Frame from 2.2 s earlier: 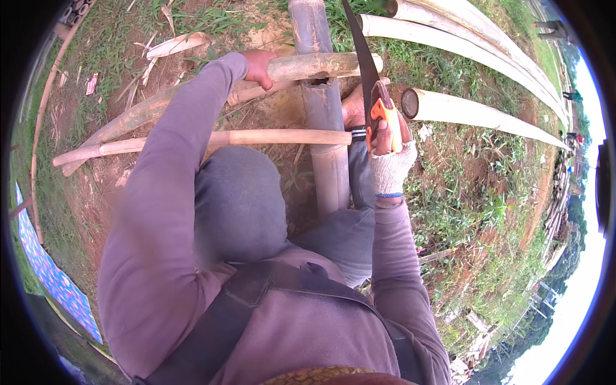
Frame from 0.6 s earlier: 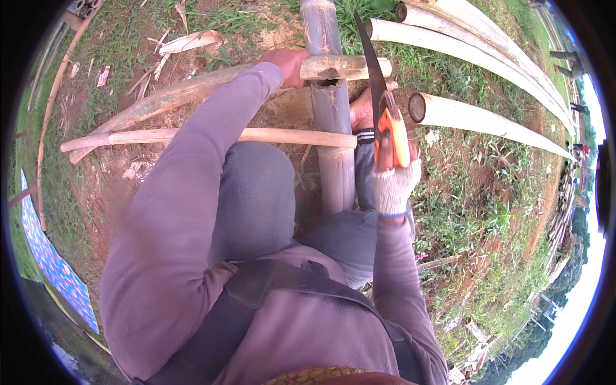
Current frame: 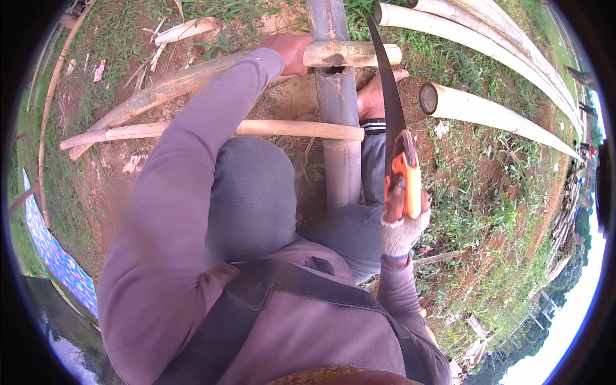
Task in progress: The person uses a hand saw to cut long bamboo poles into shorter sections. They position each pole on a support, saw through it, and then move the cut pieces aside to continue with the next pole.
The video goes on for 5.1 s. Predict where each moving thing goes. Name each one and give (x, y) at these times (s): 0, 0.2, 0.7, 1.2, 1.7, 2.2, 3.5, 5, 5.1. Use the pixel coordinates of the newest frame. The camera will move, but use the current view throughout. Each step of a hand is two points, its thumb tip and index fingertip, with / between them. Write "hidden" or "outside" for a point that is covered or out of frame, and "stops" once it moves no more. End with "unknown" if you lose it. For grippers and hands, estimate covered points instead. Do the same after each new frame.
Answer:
hand saw with orange handle: (396, 125) (391, 85) (393, 92) (390, 77) (390, 83) (392, 138) (389, 151) (387, 141) (386, 139)
right hand: (396, 192)/(403, 187) (387, 131)/(397, 127) (391, 146)/(402, 145) (391, 126)/(399, 130) (387, 138)/(398, 138) (384, 206)/(389, 203) (393, 200)/(404, 181) (387, 202)/(400, 181) (381, 211)/(395, 191)

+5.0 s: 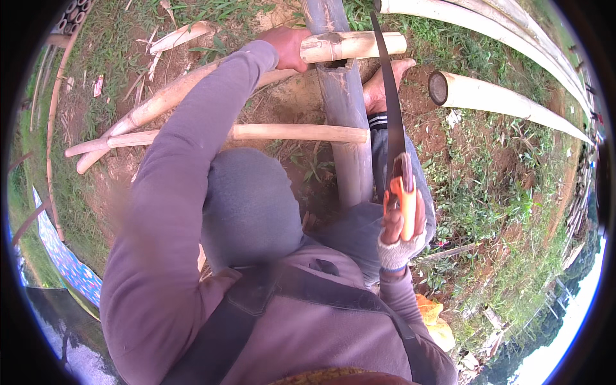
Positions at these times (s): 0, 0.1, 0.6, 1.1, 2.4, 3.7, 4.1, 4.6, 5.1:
hand saw with orange handle: (397, 137) (395, 134) (398, 120) (399, 119) (395, 77) (393, 65) (402, 131) (402, 126) (399, 124)
short thick bamboo pole: (193, 82) (193, 81) (193, 81) (189, 84) (204, 78) stops
right hand: (399, 202)/(412, 178) (393, 212)/(408, 189) (399, 188)/(413, 165) (404, 186)/(417, 165) (403, 129)/(422, 112) (401, 109)/(417, 94) (401, 204)/(420, 184) (404, 193)/(415, 173) (403, 187)/(418, 168)

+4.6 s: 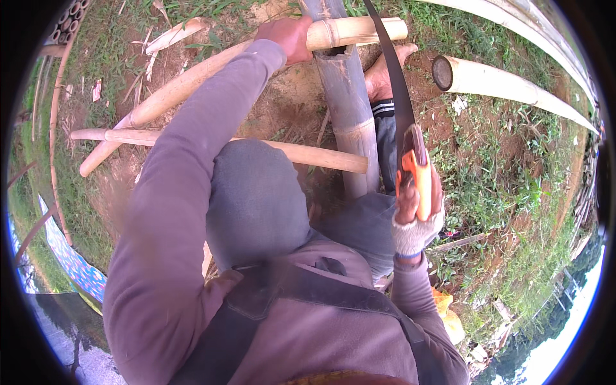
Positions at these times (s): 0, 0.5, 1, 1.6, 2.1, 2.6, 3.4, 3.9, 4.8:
hand saw with orange handle: (404, 111) (401, 109) (397, 109) (390, 58) (389, 43) (392, 41) (401, 132) (396, 109) (443, 91)
right hand: (410, 180)/(420, 159) (409, 174)/(424, 154) (406, 175)/(417, 155) (396, 105)/(414, 89) (396, 85)/(411, 71) (397, 77)/(412, 62) (402, 202)/(422, 184) (396, 168)/(413, 151) (442, 150)/(455, 133)

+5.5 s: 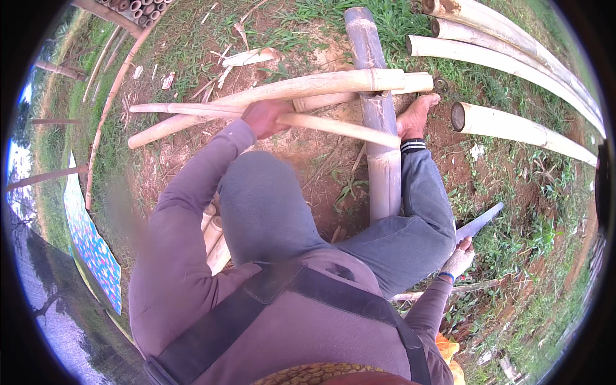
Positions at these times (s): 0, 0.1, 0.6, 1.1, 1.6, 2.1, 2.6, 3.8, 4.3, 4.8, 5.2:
short thick bamboo pole: (258, 96) (258, 96) (231, 106) (211, 149) (198, 258) (191, 284) (194, 280) hidden hidden hidden hidden
thin split bamboo strip: (268, 116) (260, 84) (249, 60) stops
long pale bamboo pole: (529, 132) (529, 132) (529, 132) (529, 132) (529, 132) (529, 132) (529, 132) (529, 132) (529, 132) (546, 139) (540, 162)
left hand: (290, 129)/(291, 112) (294, 93)/(290, 72) (246, 107)/(244, 116) (222, 132)/(226, 136) (181, 266)/(199, 276) (236, 230)/(215, 217) (226, 252)/(207, 235) (315, 142)/(330, 107) (405, 125)/(420, 86) (465, 129)/(455, 106) (425, 129)/(428, 143)
right hand: (470, 238)/(465, 239) (477, 213)/(475, 216) (402, 73)/(408, 75) (414, 93)/(421, 90) (323, 143)/(323, 130) (357, 167)/(362, 159) (341, 183)/(349, 174) (361, 199)/(365, 189) (427, 226)/(443, 221) (440, 222)/(452, 223) (440, 207)/(451, 207)

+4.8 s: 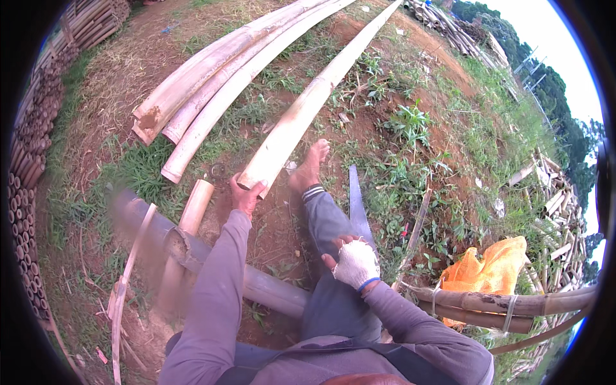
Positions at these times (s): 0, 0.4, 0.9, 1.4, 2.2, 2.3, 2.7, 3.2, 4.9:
long pale bamboo pole: (322, 87) (323, 115) (245, 203) (204, 226) (195, 254) (206, 244) (233, 202) (237, 209) (165, 275)
left hand: (264, 179)/(243, 170) (234, 232)/(252, 229) outside (174, 335)/(139, 292) (168, 362)/(137, 345) (169, 360)/(139, 345) (169, 369)/(141, 358) (178, 376)/(146, 363) (157, 377)/(132, 361)
right hand: (327, 258)/(338, 243) (311, 256)/(320, 240) (304, 167)/(248, 155) (154, 355)/(151, 351) (236, 172)/(226, 178) (238, 178)/(230, 181) (226, 196)/(225, 192) (236, 200)/(240, 200) (207, 172)/(217, 170)

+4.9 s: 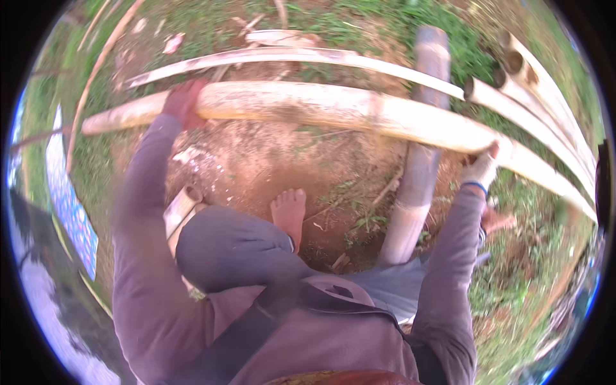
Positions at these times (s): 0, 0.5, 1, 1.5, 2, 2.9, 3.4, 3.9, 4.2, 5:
hand saw with orange handle: (480, 260) (480, 260) (480, 260) (480, 260) (480, 260) (480, 260) (480, 260) (480, 260) (443, 273) (478, 237)
thin split bamboo strip: (294, 55) (258, 53) (242, 69) (177, 101) (145, 122) (198, 101) (265, 99) (262, 83) (268, 78) (277, 81)
long pale bamboo pole: (395, 116) (328, 101) (328, 101) (328, 101) (328, 101) (328, 101) (328, 101) (444, 124) (462, 128) (463, 123)
left hand: (202, 119)/(205, 80) (256, 82)/(233, 60) (215, 59)/(207, 73) (131, 109)/(127, 115) (256, 174)/(234, 146) (252, 178)/(225, 152) (255, 162)/(252, 140) (367, 128)/(392, 89) (400, 132)/(420, 89) (406, 131)/(422, 88)
right hand: (498, 145)/(490, 144) (430, 86)/(439, 75) (456, 112)/(460, 93) (321, 149)/(314, 119) (226, 134)/(222, 106) (339, 107)/(332, 78) (418, 124)/(417, 101) (467, 224)/(479, 218) (417, 279)/(412, 274) (437, 263)/(456, 259)

